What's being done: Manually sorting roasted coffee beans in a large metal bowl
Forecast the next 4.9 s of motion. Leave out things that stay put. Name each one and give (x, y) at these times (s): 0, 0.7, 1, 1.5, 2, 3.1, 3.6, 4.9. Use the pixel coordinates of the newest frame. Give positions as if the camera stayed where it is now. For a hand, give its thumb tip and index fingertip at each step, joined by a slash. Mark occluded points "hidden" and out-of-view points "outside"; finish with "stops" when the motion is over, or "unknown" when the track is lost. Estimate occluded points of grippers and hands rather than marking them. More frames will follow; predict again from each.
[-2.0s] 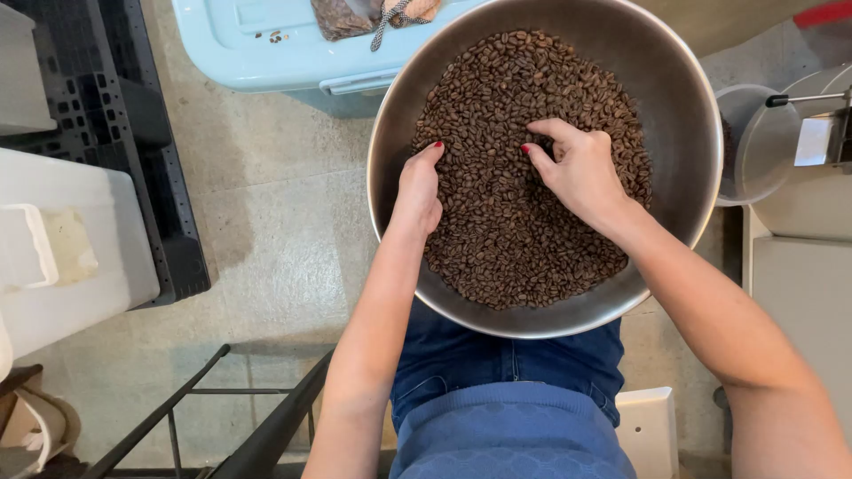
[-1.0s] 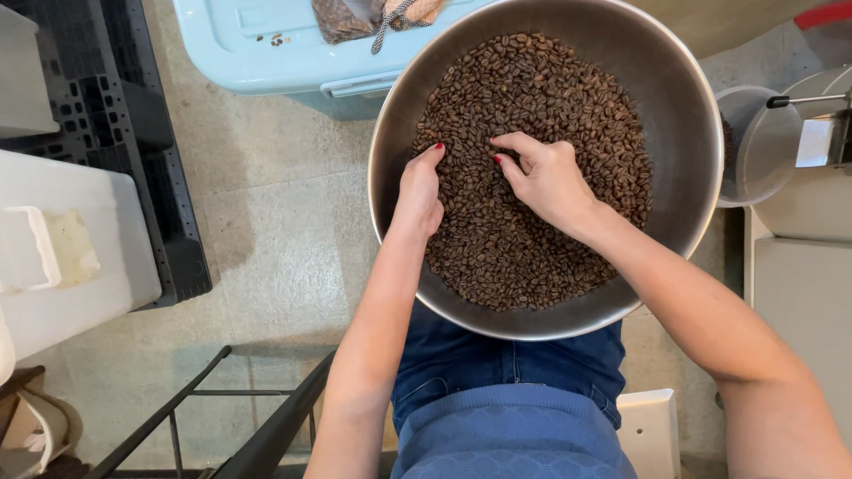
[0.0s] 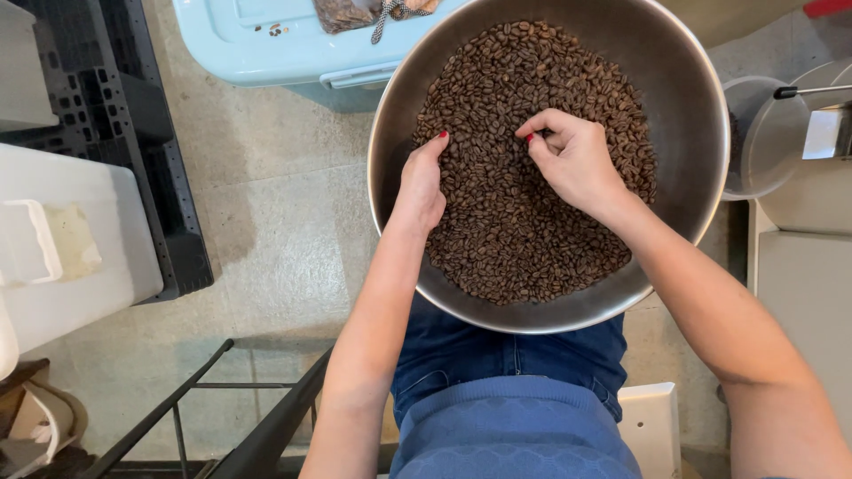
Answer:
left hand: (459, 115)/(451, 119) (458, 119)/(467, 116) (456, 124)/(467, 116) (454, 127)/(468, 119) (456, 121)/(469, 116) (443, 131)/(453, 127) (443, 143)/(447, 145) (451, 155)/(455, 168)
right hand: (540, 142)/(522, 139) (517, 152)/(500, 149) (493, 170)/(479, 162) (508, 148)/(494, 155) (485, 149)/(467, 143) (549, 181)/(532, 185) (526, 221)/(515, 218) (527, 192)/(514, 191)

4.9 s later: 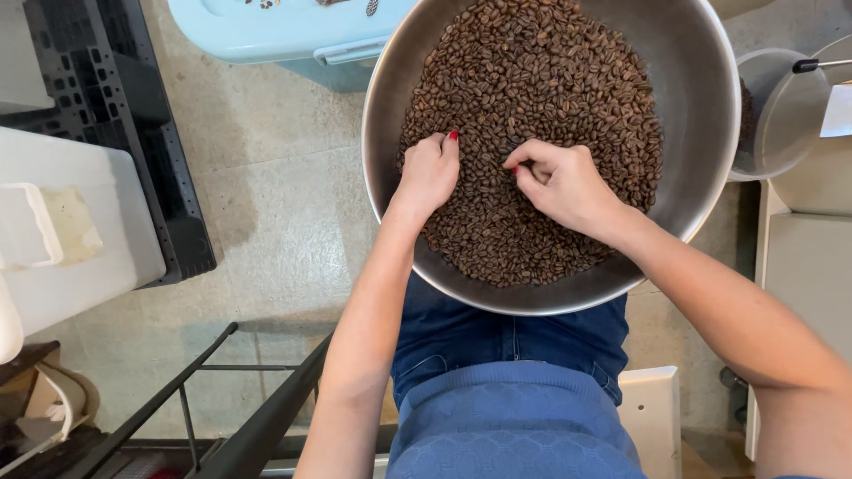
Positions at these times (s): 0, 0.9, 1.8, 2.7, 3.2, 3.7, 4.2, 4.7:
pile of roasted coffee beans: (531, 138) (531, 136) (530, 138) (493, 161) (500, 145) (500, 145) (500, 145) (543, 140)
left hand: (448, 134)/(453, 148) (448, 136)/(454, 152) (449, 135)/(453, 150) (433, 130)/(428, 141) (431, 132)/(417, 150) (436, 134)/(449, 135) (446, 117)/(449, 141) (454, 110)/(450, 115)
right hand: (525, 172)/(512, 170) (542, 176)/(524, 190) (524, 187)/(505, 200) (485, 145)/(473, 163) outside outside unknown

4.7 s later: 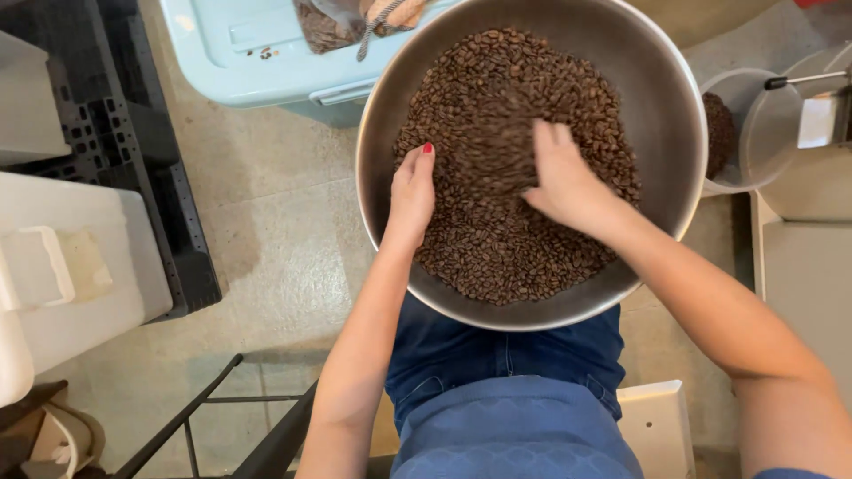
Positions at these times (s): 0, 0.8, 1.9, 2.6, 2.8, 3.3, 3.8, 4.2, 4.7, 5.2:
left hand: (431, 142)/(430, 146) (422, 157)/(413, 157) (425, 155)/(416, 161) (428, 134)/(416, 152) (428, 135)/(419, 155) (424, 143)/(423, 158) (424, 147)/(427, 157) (424, 151)/(431, 158) (423, 153)/(433, 156) (428, 137)/(425, 153)
right hand: (528, 197)/(538, 122) (598, 134)/(593, 123) (516, 136)/(502, 126) (518, 123)/(502, 127) (503, 147)/(481, 150) (474, 154)/(458, 151) (469, 162)/(451, 159) (458, 160)/(446, 157) (450, 165)/(433, 165) (455, 161)/(445, 164)

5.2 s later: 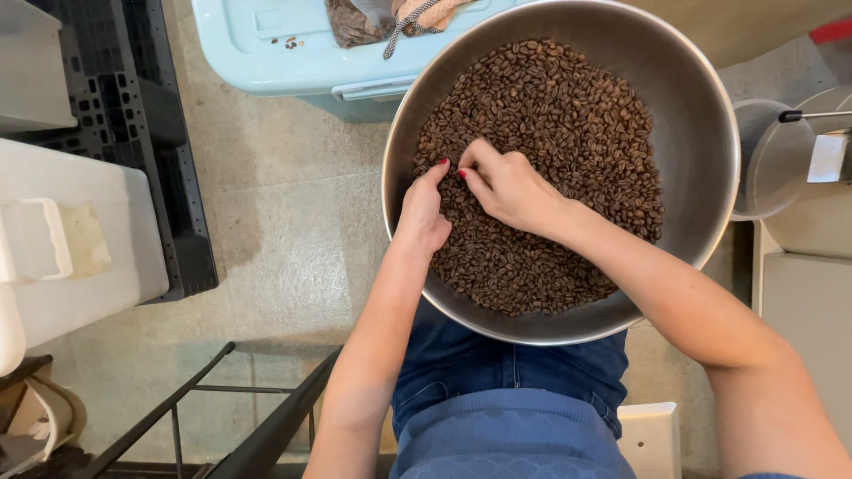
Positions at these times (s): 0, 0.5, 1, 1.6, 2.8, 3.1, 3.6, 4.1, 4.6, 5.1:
single brown coffee bean: hidden hidden (509, 207) (526, 187) hidden hidden hidden hidden hidden hidden
left hand: (457, 141)/(448, 155) (447, 162)/(458, 161) (450, 160)/(456, 166) (455, 156)/(453, 169) (467, 141)/(448, 165) (462, 141)/(444, 165) (460, 142)/(448, 164) (460, 142)/(448, 164) stops
right hand: (478, 167)/(467, 169) (561, 136)/(540, 144) (523, 208)/(504, 205) (533, 185)/(523, 192) (546, 150)/(526, 145) (523, 152)/(510, 141) (527, 148)/(520, 147) (543, 133)/(524, 144) (516, 133)/(507, 127) (494, 130)/(472, 127)

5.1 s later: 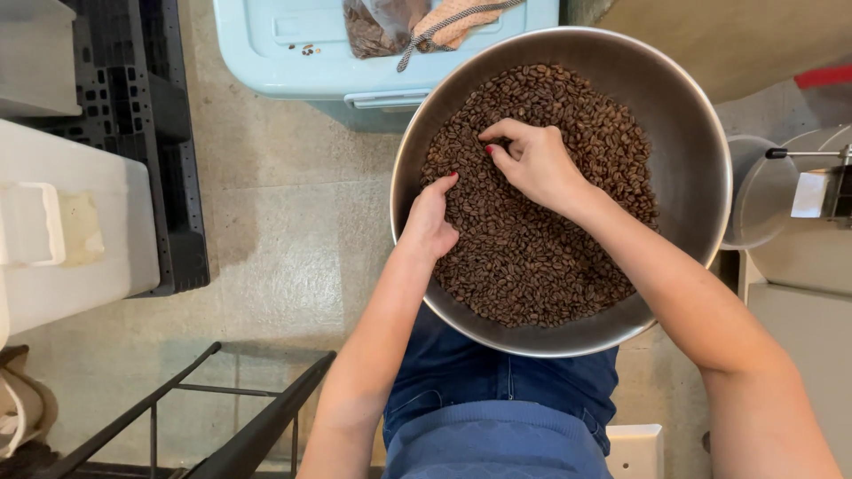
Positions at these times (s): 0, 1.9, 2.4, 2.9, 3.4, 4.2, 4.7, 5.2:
left hand: (466, 160)/(463, 175) (463, 188)/(453, 155) (472, 145)/(466, 157) (495, 139)/(513, 155) (495, 146)/(508, 156) (495, 146)/(508, 155) (503, 139)/(504, 150) (509, 136)/(494, 150)
right hand: (504, 148)/(483, 143) outside/(489, 8) (561, 149)/(565, 130) (551, 181)/(541, 151) (558, 178)/(535, 165) (554, 161)/(536, 157) (517, 184)/(507, 178) (556, 168)/(536, 173)

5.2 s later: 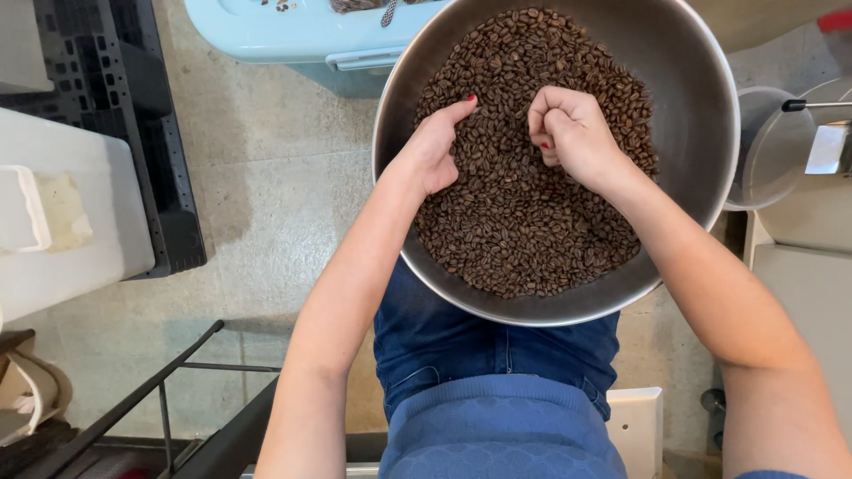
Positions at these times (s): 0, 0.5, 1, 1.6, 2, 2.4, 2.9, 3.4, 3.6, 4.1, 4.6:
left hand: (495, 89)/(482, 107) (479, 92)/(486, 111) (470, 100)/(483, 119) (463, 130)/(464, 116) unknown
right hand: (549, 125)/(528, 131) (492, 168)/(475, 159) (475, 169)/(469, 165) (558, 148)/(538, 160) (526, 181)/(509, 176) (514, 190)/(498, 185) (549, 165)/(536, 182) (485, 183)/(470, 172) (482, 181)/(469, 173) (525, 151)/(505, 169) (497, 160)/(478, 159)

